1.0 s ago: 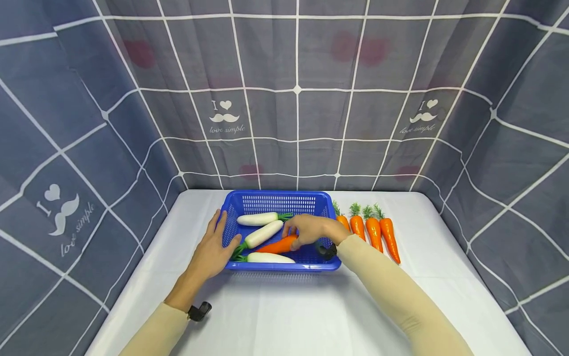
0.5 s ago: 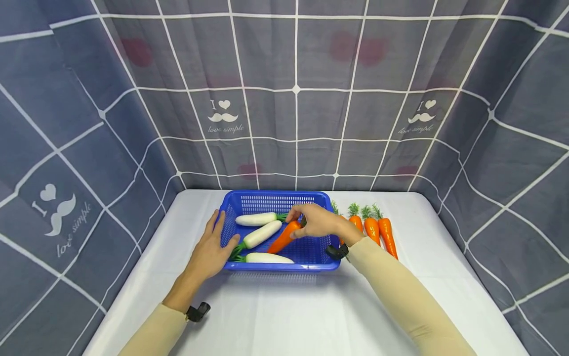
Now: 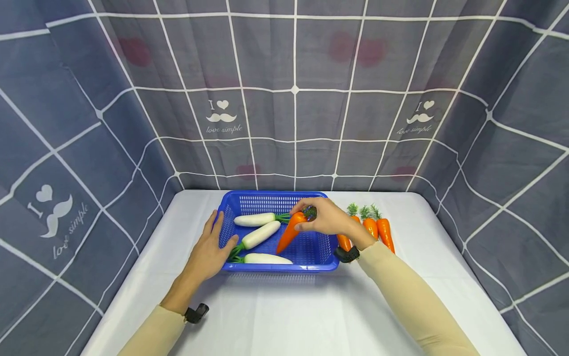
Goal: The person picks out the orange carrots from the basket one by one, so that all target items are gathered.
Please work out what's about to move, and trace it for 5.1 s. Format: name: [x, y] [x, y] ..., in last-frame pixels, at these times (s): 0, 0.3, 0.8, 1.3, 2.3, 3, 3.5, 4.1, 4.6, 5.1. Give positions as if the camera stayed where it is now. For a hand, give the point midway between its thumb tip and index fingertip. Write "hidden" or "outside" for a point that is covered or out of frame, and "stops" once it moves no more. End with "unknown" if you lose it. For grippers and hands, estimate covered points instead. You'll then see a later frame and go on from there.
orange carrot: [291, 230] [296, 225] [311, 212] [344, 207] [389, 223] [400, 232] [400, 237] stops
right hand: [291, 223] [300, 215] [321, 197] [349, 188] [384, 204] [393, 215] [396, 219] [395, 221] [397, 221] [402, 221]

